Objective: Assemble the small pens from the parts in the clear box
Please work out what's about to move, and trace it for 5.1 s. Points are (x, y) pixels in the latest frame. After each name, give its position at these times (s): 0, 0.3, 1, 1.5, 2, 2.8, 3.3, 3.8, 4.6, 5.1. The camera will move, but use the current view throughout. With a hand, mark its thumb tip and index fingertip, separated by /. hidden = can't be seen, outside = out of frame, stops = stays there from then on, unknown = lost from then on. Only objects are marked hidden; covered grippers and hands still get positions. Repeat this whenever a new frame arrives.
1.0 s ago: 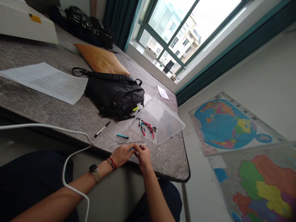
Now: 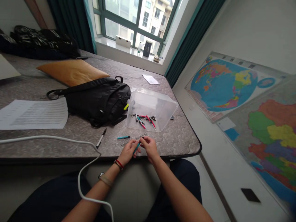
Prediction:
teal pen barrel: (137, 147) (141, 143) (141, 142) (139, 142) (139, 140) (140, 141) (139, 143) (139, 144) (137, 138) (127, 140)
black pen grip with refill: (146, 137) (147, 137) (145, 138) (146, 137) (145, 136) (145, 138) (144, 137) (145, 136) (153, 135) (154, 140)
left hand: (139, 143)/(139, 144) (136, 141)/(141, 142) (140, 144)/(140, 149) (138, 145)/(139, 145) (137, 144)/(139, 142) (138, 144)/(140, 145) (138, 143)/(139, 148) (137, 144)/(138, 149) (135, 140)/(135, 142) (128, 141)/(129, 140)
right hand: (141, 139)/(142, 140) (149, 133)/(148, 134) (146, 134)/(146, 134) (146, 134)/(148, 137) (146, 133)/(147, 134) (146, 133)/(146, 136) (146, 134)/(144, 131) (147, 135)/(147, 131) (157, 132)/(159, 130) (157, 137)/(159, 136)

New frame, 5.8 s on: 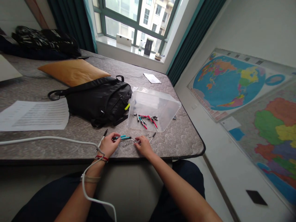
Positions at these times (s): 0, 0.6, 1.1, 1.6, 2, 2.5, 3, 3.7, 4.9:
teal pen barrel: (120, 138) (125, 138) (134, 141) (134, 139) (137, 138) (136, 137) (137, 138) (137, 137) (132, 137)
left hand: (121, 138)/(120, 137) (120, 139)/(124, 139) (134, 145)/(135, 145) (134, 141)/(136, 143) (136, 141)/(138, 142) (136, 140)/(138, 141) (137, 140)/(138, 143) (136, 139)/(138, 142) (133, 140)/(135, 140)
right hand: (135, 144)/(134, 140) (133, 142)/(132, 141) (135, 145)/(134, 146) (143, 135)/(142, 136) (141, 117)/(141, 117) (139, 117)/(139, 116) (138, 114)/(137, 115) unknown

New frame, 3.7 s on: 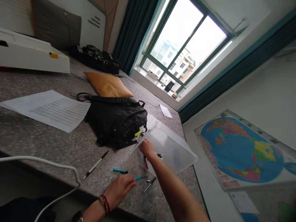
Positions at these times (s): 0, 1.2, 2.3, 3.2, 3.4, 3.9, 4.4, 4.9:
teal pen barrel: (137, 179) (132, 176) (134, 178) (132, 177) (132, 176) (130, 174) (131, 176) (132, 174)
left hand: (137, 182)/(136, 187) (133, 182)/(134, 182) (133, 185)/(135, 182) (131, 183)/(132, 182) (131, 183)/(132, 182) (131, 179)/(130, 180) (131, 181)/(129, 182) (131, 180)/(132, 179)

